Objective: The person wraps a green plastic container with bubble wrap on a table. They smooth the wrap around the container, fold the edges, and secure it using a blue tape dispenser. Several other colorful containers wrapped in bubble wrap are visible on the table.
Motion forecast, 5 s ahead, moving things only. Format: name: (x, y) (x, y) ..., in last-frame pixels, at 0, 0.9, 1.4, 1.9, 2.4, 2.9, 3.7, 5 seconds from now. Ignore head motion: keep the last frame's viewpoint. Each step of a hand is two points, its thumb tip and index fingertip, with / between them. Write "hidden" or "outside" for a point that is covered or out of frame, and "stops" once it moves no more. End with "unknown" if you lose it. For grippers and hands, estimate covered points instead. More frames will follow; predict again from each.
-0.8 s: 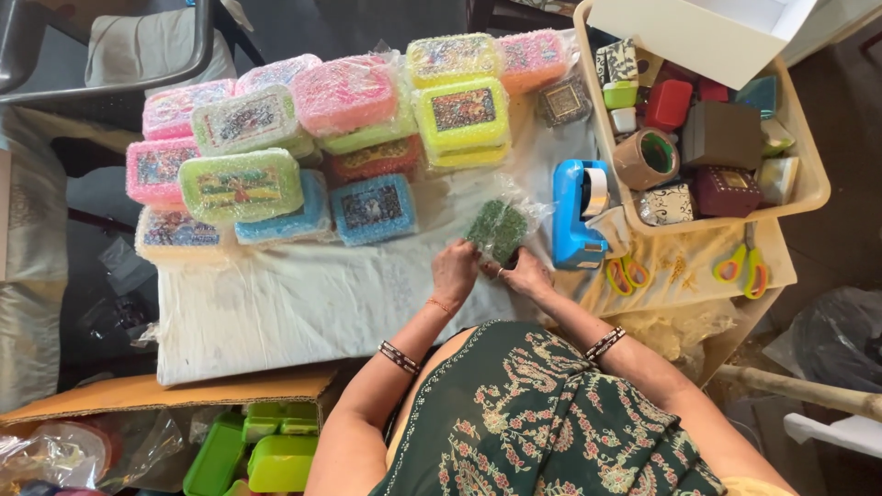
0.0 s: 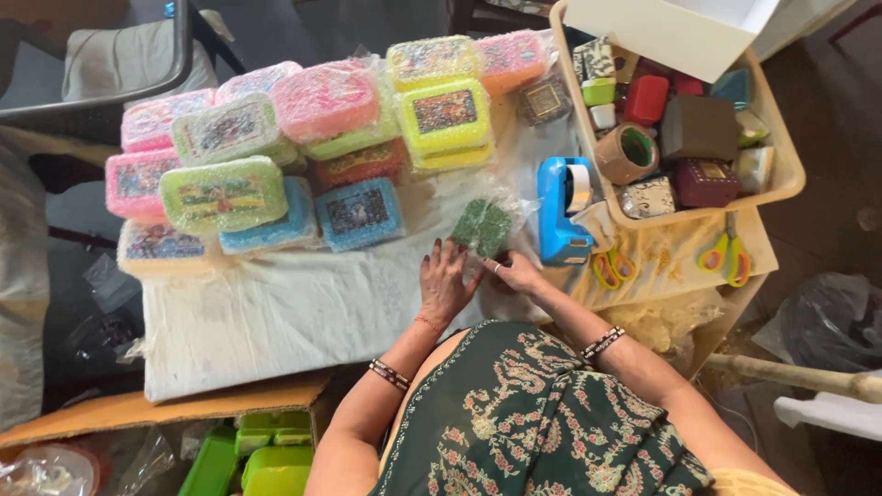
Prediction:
right hand: (485, 260)/(494, 259) (602, 224)/(591, 210) (597, 247)/(591, 235) (570, 220)/(573, 230) (584, 226)/(583, 233) (584, 251)/(578, 263) (578, 267)/(577, 272) (472, 253)/(498, 239)

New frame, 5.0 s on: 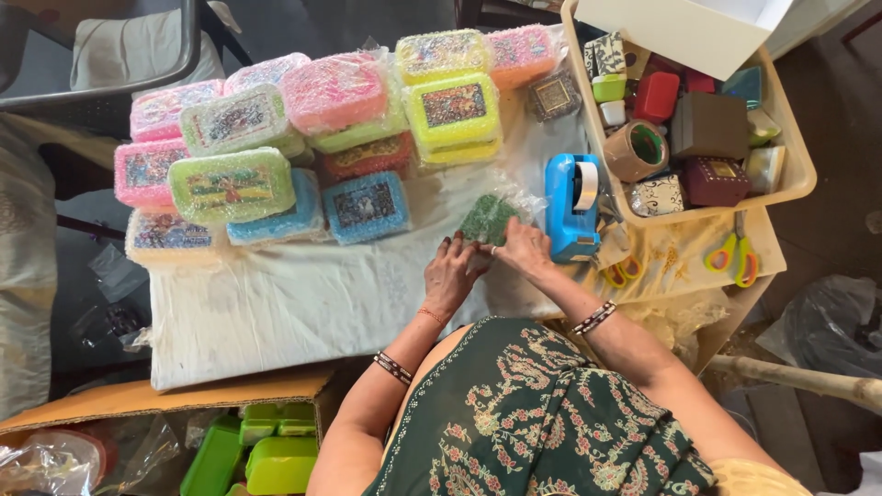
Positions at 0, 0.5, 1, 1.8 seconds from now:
right hand: (481, 249)/(507, 234) (491, 252)/(507, 238) (517, 249)/(523, 243) (508, 250)/(520, 231)

